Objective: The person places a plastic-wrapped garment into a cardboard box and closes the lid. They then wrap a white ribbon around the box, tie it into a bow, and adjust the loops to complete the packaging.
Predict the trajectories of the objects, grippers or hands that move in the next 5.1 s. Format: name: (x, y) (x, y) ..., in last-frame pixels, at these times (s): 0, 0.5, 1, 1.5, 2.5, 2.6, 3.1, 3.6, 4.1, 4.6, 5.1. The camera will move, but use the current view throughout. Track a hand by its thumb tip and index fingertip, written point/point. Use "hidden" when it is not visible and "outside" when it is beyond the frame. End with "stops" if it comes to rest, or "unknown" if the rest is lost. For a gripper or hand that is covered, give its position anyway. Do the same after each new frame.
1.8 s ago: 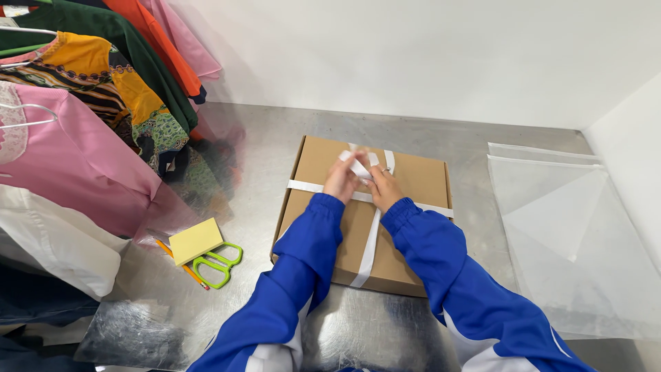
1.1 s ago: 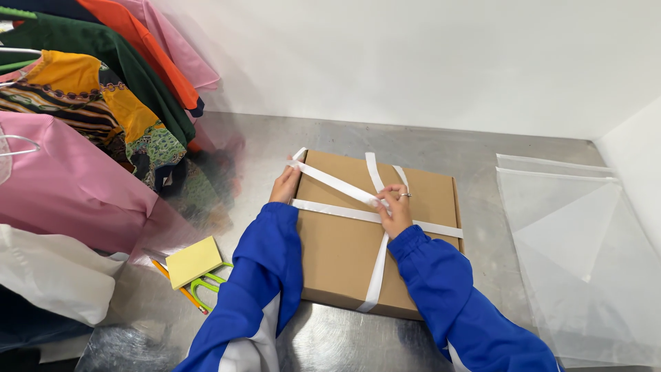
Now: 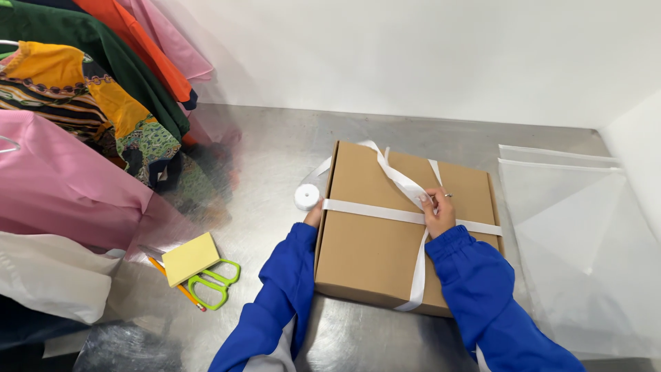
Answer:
brown cardboard box: (410, 222) (407, 249) stops
white ribbon: (423, 210) (417, 218) (403, 224) (404, 219) (418, 231) (414, 231) (418, 233) (417, 237) (412, 237) (404, 236) (402, 233)
left hand: (326, 193)/(338, 196) (323, 200)/(318, 199) (399, 217)/(408, 186) (369, 206)/(370, 206) (364, 230)/(350, 235) (352, 230)/(343, 231) (343, 219)/(335, 223) (341, 214)/(334, 218) (340, 212)/(335, 213) (333, 218)/(329, 212) (403, 237)/(392, 226)
right hand: (424, 194)/(422, 193) (415, 200)/(413, 201) (396, 204)/(393, 202) (410, 215)/(420, 206) (475, 243)/(476, 245) (478, 242)/(477, 253) (488, 244)/(484, 257) (483, 248)/(483, 262) (481, 241)/(479, 254) (459, 247)/(471, 247) (459, 259)/(454, 237)

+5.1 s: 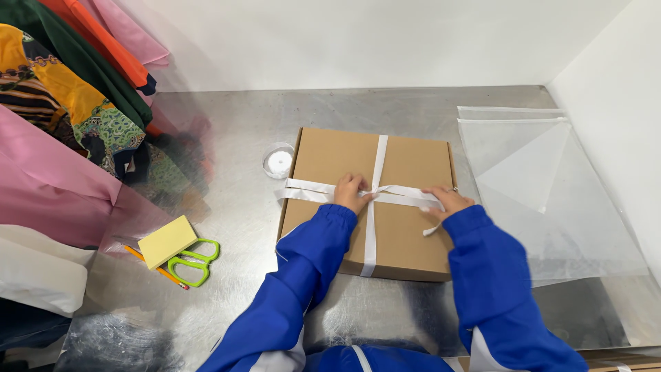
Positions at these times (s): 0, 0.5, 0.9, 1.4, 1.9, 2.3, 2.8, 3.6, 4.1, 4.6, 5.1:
left hand: (376, 197)/(365, 188) (375, 195)/(367, 189) (370, 192)/(359, 187) (366, 190)/(359, 184) (365, 189)/(360, 189) (363, 195)/(355, 198) (352, 207)/(348, 204) (355, 184)/(351, 210) (349, 203)/(349, 211) (360, 203)/(358, 205) (371, 190)/(370, 178)
right hand: (428, 210)/(422, 190) (384, 192)/(386, 184) (386, 184)/(389, 183) (397, 185)/(395, 189) (397, 186)/(396, 189) (404, 196)/(398, 192) (402, 206)/(396, 204) (398, 201)/(399, 200) (398, 213)/(370, 203) (393, 218)/(369, 202) (396, 219)/(370, 201)

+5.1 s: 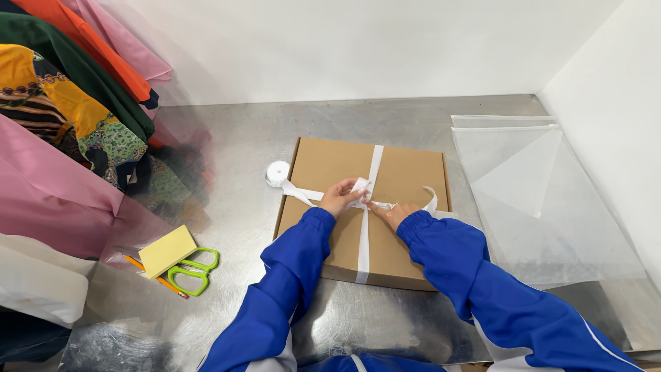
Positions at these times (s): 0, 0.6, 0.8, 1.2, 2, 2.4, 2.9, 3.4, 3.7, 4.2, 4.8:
left hand: (368, 191)/(366, 180) (363, 204)/(380, 189) (363, 202)/(379, 188) (365, 198)/(379, 184) (366, 198)/(377, 181) (366, 197)/(375, 180) (362, 196)/(368, 177) (364, 201)/(381, 189) (370, 202)/(377, 193) stops
right hand: (392, 219)/(366, 203) (404, 207)/(402, 191) (419, 213)/(413, 211) (400, 205)/(398, 201) (383, 214)/(384, 217) (397, 185)/(397, 187) (388, 187)/(385, 185) (385, 196)/(384, 187) (380, 200)/(383, 190) (380, 197)/(379, 193) (384, 201)/(378, 201)

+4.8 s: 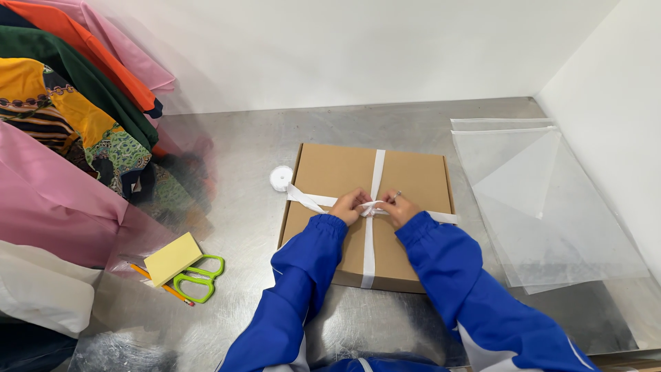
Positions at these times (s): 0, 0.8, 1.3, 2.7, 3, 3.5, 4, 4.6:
left hand: (369, 206)/(372, 200) (374, 204)/(371, 202) (349, 204)/(348, 203) (376, 210)/(374, 206) (375, 209)/(374, 205) (376, 210)/(374, 205) (373, 211)/(373, 206) (357, 195)/(362, 186)
right hand: (383, 206)/(377, 207) (379, 212)/(374, 212) (388, 222)/(382, 219) (385, 222)/(390, 214) (384, 226)/(394, 223) (385, 226)/(392, 227) (408, 234)/(414, 232) (396, 208)/(388, 201)

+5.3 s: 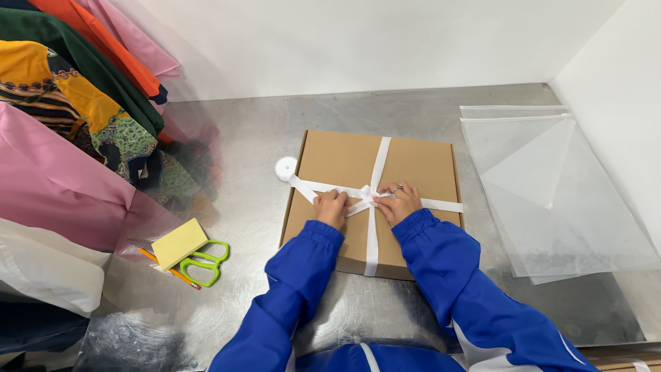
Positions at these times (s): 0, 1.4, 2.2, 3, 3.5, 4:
left hand: (349, 208)/(345, 206) (353, 185)/(355, 184) (337, 181)/(339, 180) (377, 198)/(376, 193) (376, 199)/(377, 197) (365, 179)/(361, 167)
right hand: (375, 202)/(374, 200) (390, 192)/(390, 190) (413, 186)/(414, 184) (386, 203)/(392, 201) (398, 223)/(405, 220) (407, 201)/(416, 172)

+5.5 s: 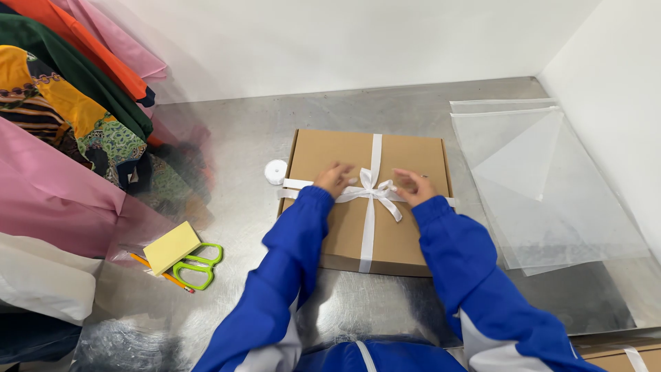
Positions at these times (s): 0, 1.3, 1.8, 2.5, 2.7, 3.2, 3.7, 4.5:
brown cardboard box: (367, 198) (367, 198) (367, 198) (367, 198) (371, 211) (370, 205) (379, 207) (381, 197)
white ribbon spool: (276, 172) (276, 172) (276, 172) (276, 172) (276, 172) (276, 172) (276, 172) (211, 218)
left hand: (354, 181)/(354, 167) (364, 175)/(359, 163) (357, 168)/(356, 172) (313, 212)/(306, 208) (290, 194)/(280, 205) (294, 186)/(282, 192) (292, 208)/(286, 213) (249, 218)/(247, 217)
right hand: (391, 190)/(394, 168) (389, 193)/(386, 178) (397, 189)/(398, 186) (429, 209)/(448, 187) (435, 215)/(448, 217) (442, 196)/(436, 199) (456, 192)/(445, 198) (462, 188)/(449, 193)

